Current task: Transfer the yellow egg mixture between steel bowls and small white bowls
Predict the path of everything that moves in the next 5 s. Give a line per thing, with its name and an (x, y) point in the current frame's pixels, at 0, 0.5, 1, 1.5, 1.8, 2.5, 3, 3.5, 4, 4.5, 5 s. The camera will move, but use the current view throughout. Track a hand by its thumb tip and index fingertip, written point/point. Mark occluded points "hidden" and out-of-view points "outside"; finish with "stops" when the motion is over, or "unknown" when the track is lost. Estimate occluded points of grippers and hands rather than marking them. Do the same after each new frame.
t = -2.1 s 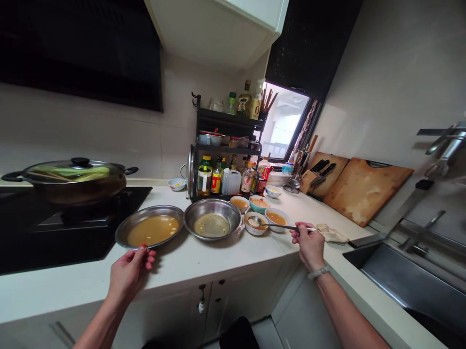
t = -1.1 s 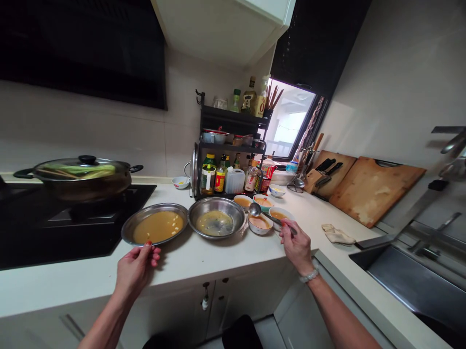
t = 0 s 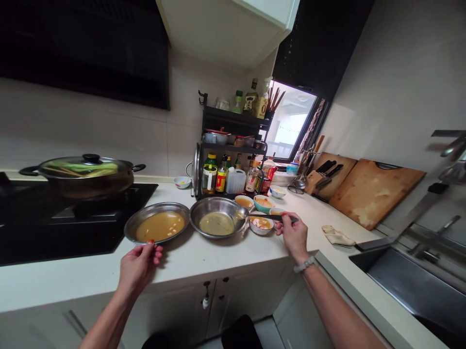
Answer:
small steel ladle: (265, 216) (273, 218) (279, 226) (283, 218) (265, 213) (277, 222) (283, 224) (279, 215) (252, 210) (280, 218) (281, 228)
left hand: (156, 241)/(155, 245) (157, 241)/(156, 246) (158, 242)/(155, 245) (157, 242)/(155, 245) (157, 242)/(155, 245) (156, 241)/(155, 245) (157, 241)/(155, 246) (158, 240)/(155, 246) (157, 239)/(156, 245) (198, 245)/(198, 258) (214, 230)/(212, 236)
right hand: (282, 213)/(281, 214) (285, 224)/(281, 221) (300, 221)/(299, 224) (302, 213)/(303, 216) (286, 207)/(286, 210) (288, 224)/(285, 223) (302, 220)/(301, 222) (300, 211)/(301, 213) (266, 212)/(262, 211) (297, 225)/(293, 222) (296, 227)/(293, 227)

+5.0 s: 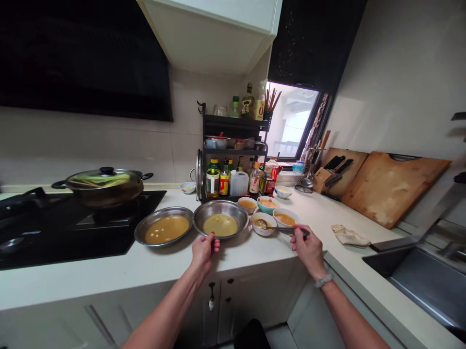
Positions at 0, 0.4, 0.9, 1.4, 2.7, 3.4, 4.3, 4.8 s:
small steel ladle: (281, 228) (288, 227) (280, 214) (253, 209) (274, 214) (278, 219) (280, 215) (255, 211)
right hand: (295, 226)/(293, 227) (307, 221)/(307, 224) (300, 207)/(301, 210) (271, 218)/(267, 215) (293, 207)/(294, 210) (290, 222)/(286, 220) (298, 209)/(299, 211) (271, 221)/(267, 218)

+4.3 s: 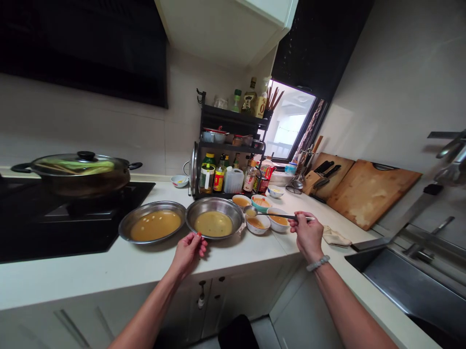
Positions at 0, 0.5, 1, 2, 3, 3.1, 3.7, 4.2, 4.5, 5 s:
small steel ladle: (277, 215) (254, 210) (275, 226) (253, 211) (277, 227) (279, 225) (263, 213) (270, 215) (273, 225) (279, 224)
right hand: (296, 210)/(296, 212) (271, 221)/(266, 218) (292, 224)/(291, 226) (271, 210)/(269, 210) (296, 221)/(296, 224) (297, 220)/(297, 223) (282, 209)/(281, 211) (282, 222)/(278, 219) (285, 225)/(284, 226) (299, 219)/(299, 223)

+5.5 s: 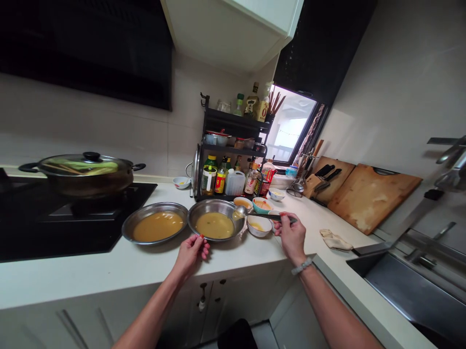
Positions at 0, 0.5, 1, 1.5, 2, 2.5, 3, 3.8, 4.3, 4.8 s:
small steel ladle: (263, 215) (277, 223) (278, 230) (277, 219) (261, 216) (276, 229) (283, 225) (278, 224) (279, 229) (261, 218)
right hand: (282, 213)/(280, 214) (289, 227)/(285, 224) (297, 225)/(297, 228) (296, 214)/(295, 217) (277, 226)/(272, 222) (289, 231)/(287, 231) (302, 219)/(302, 222) (290, 227)/(286, 226) (299, 224)/(299, 227) (280, 218)/(276, 218)

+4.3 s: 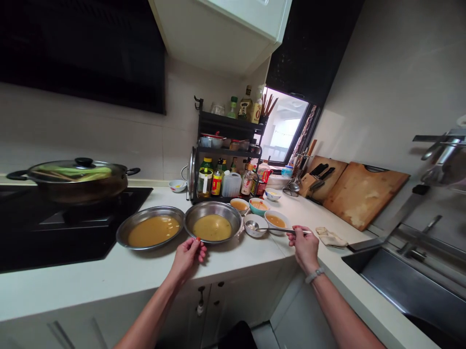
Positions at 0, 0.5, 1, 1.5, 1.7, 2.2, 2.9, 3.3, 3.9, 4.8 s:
small steel ladle: (275, 229) (256, 219) (272, 225) (274, 229) (277, 224) (254, 218) (273, 220) (277, 208) (288, 213) (267, 200)
left hand: (202, 237)/(202, 244) (202, 237)/(202, 245) (202, 237)/(202, 245) (203, 237)/(203, 245) (203, 238)/(203, 244) (202, 237)/(203, 245) (254, 232)/(250, 240) (254, 227)/(248, 225) (254, 236)/(243, 228) (253, 229)/(251, 231)
right hand: (294, 223)/(294, 226) (274, 217)/(271, 218) (284, 228)/(280, 227) (293, 223)/(292, 227) (297, 217)/(296, 221) (272, 229)/(266, 225) (289, 228)/(282, 226) (296, 218)/(286, 215) (307, 224)/(297, 222) (283, 199)/(277, 203)

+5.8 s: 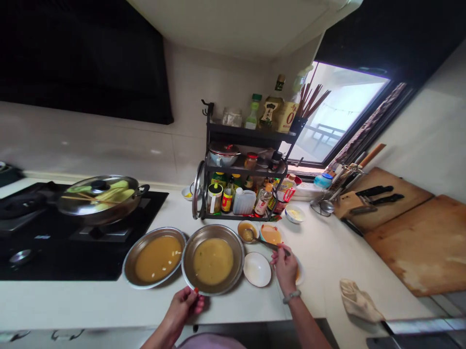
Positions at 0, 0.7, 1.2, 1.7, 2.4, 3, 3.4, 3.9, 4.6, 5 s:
small steel ladle: (265, 242) (276, 238) (259, 251) (270, 242) (274, 237) (265, 242) (270, 243) (273, 239) (263, 242) (269, 243)
left hand: (204, 286)/(199, 293) (205, 284)/(200, 288) (204, 281)/(200, 285) stops
right hand: (279, 244)/(277, 244) (295, 237)/(291, 239) (278, 257)/(270, 254) (282, 247)/(276, 245) (293, 238)/(291, 239) (283, 258)/(275, 254) (284, 247)/(278, 245) (292, 239)/(289, 241) (282, 257)/(275, 253) (281, 247)/(276, 245)

